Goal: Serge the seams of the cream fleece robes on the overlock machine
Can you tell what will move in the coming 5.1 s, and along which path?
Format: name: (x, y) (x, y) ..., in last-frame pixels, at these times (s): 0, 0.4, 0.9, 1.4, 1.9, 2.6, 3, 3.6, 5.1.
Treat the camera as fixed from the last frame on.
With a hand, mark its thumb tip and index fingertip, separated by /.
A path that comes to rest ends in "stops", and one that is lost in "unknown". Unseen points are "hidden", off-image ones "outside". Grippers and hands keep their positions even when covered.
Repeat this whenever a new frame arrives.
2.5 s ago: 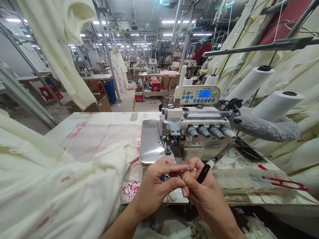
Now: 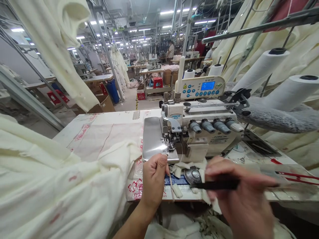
black tweezers: hidden (210, 176) (206, 174) (205, 156) (189, 152) (185, 150) (185, 150) (186, 151) (188, 155)
white sewing thread: (168, 158) (168, 160) (168, 162) (171, 142) hidden hidden hidden hidden hidden
left hand: (165, 153)/(165, 174) (167, 152)/(165, 172) (167, 152)/(164, 173) (156, 132)/(155, 130) (162, 133)/(163, 126) (164, 134)/(163, 124) (163, 135)/(163, 124) (163, 135)/(163, 124) (163, 138)/(164, 124)

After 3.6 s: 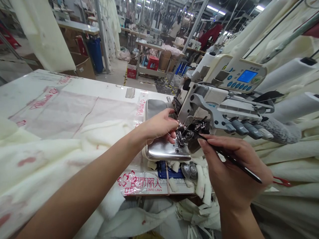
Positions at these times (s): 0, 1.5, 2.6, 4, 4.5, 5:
black tweezers: (228, 157) (223, 160) (214, 161) (214, 168) (214, 161) (212, 169)
right hand: (203, 144)/(208, 142) (199, 143)/(204, 147) (195, 147)/(199, 150) (195, 152)/(203, 155) (194, 145)/(201, 148) (192, 150)/(198, 153)

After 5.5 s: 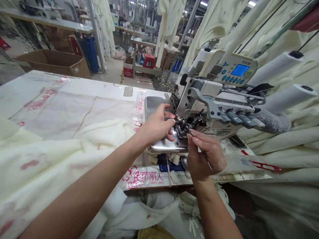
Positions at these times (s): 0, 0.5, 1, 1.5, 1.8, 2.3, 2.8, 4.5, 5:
black tweezers: (203, 153) (215, 155) (207, 152) (205, 153) (200, 153) (204, 156) (239, 167) hidden outside
red thread snips: (264, 166) (264, 166) (264, 166) (264, 166) (264, 166) (264, 166) (264, 166) (264, 157) (317, 162)
white sewing thread: hidden hidden hidden hidden hidden hidden (188, 138) (196, 171) (203, 174)
left hand: (173, 121)/(172, 107) (177, 119)/(174, 109) (178, 119)/(178, 107) (179, 121)/(185, 111) (177, 124)/(185, 115) (177, 123)/(186, 113) (187, 129)/(182, 138) (210, 184)/(188, 174) (221, 189)/(196, 179)
right hand: (189, 137)/(192, 142) (195, 137)/(199, 142) (189, 139)/(194, 140) (193, 141)/(195, 142) (189, 141)/(194, 142) (192, 143)/(194, 145) (214, 154)/(226, 161) (259, 148)/(260, 149) outside/(310, 174)

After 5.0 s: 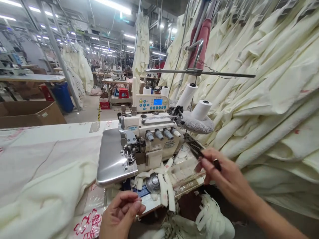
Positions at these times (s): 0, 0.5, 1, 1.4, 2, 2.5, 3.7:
black tweezers: (208, 158) (169, 185) (160, 210) (165, 219) (160, 212) (164, 205) (165, 206)
red thread snips: (198, 153) (157, 178) (146, 197) (150, 200) (146, 193) (146, 188) (148, 188)
white sewing thread: (137, 191) (134, 200) (134, 193) (134, 191) (131, 188) (134, 179) (137, 176)
left hand: (144, 199)/(135, 198) (139, 205)/(137, 202) (139, 211)/(141, 189) (137, 211)/(139, 184) (127, 200)/(140, 184) (122, 190)/(141, 183) (119, 177)/(143, 181)
right hand: (203, 160)/(198, 163) (160, 180)/(148, 172) (149, 195)/(141, 186) (156, 197)/(147, 196) (153, 191)/(144, 187) (156, 185)/(147, 178) (157, 183)/(149, 176)

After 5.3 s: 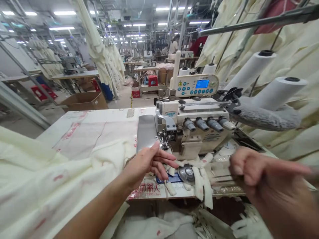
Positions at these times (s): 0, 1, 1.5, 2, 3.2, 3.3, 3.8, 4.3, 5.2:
black tweezers: (227, 179) (202, 166) (203, 167) (198, 162) (176, 160) stops
left hand: (160, 141)/(175, 159) (162, 137)/(170, 160) (164, 137)/(171, 159) (153, 126)/(154, 133) (156, 130)/(155, 137) stops
right hand: (282, 168)/(256, 186) (186, 163)/(195, 163) (186, 163)/(194, 164) (179, 149)/(183, 152) (168, 149)/(166, 150) stops

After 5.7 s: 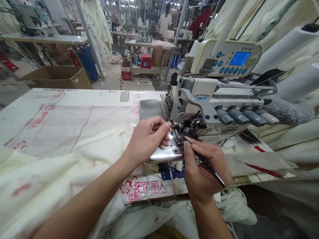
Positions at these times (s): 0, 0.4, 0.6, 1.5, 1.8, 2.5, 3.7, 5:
black tweezers: (205, 163) (205, 162) (205, 162) (206, 163) (205, 161) outside (313, 187) hidden
red thread snips: (265, 171) (265, 171) (265, 171) (265, 171) (265, 171) (265, 171) (283, 178) (232, 193)
white sewing thread: hidden hidden hidden hidden hidden (201, 161) (198, 197) (205, 187)
left hand: (172, 122)/(169, 133) (172, 123)/(169, 133) (171, 123)/(169, 133) (171, 124)/(169, 134) (171, 123)/(169, 133) (209, 149)/(199, 151) (205, 197)/(193, 190) (216, 214)/(205, 185)
right hand: (186, 145)/(190, 148) (187, 145)/(190, 147) (187, 144)/(190, 147) (186, 144)/(192, 147) (186, 144)/(191, 147) (249, 217)/(279, 236) (288, 192)/(255, 171) (282, 201)/(235, 181)

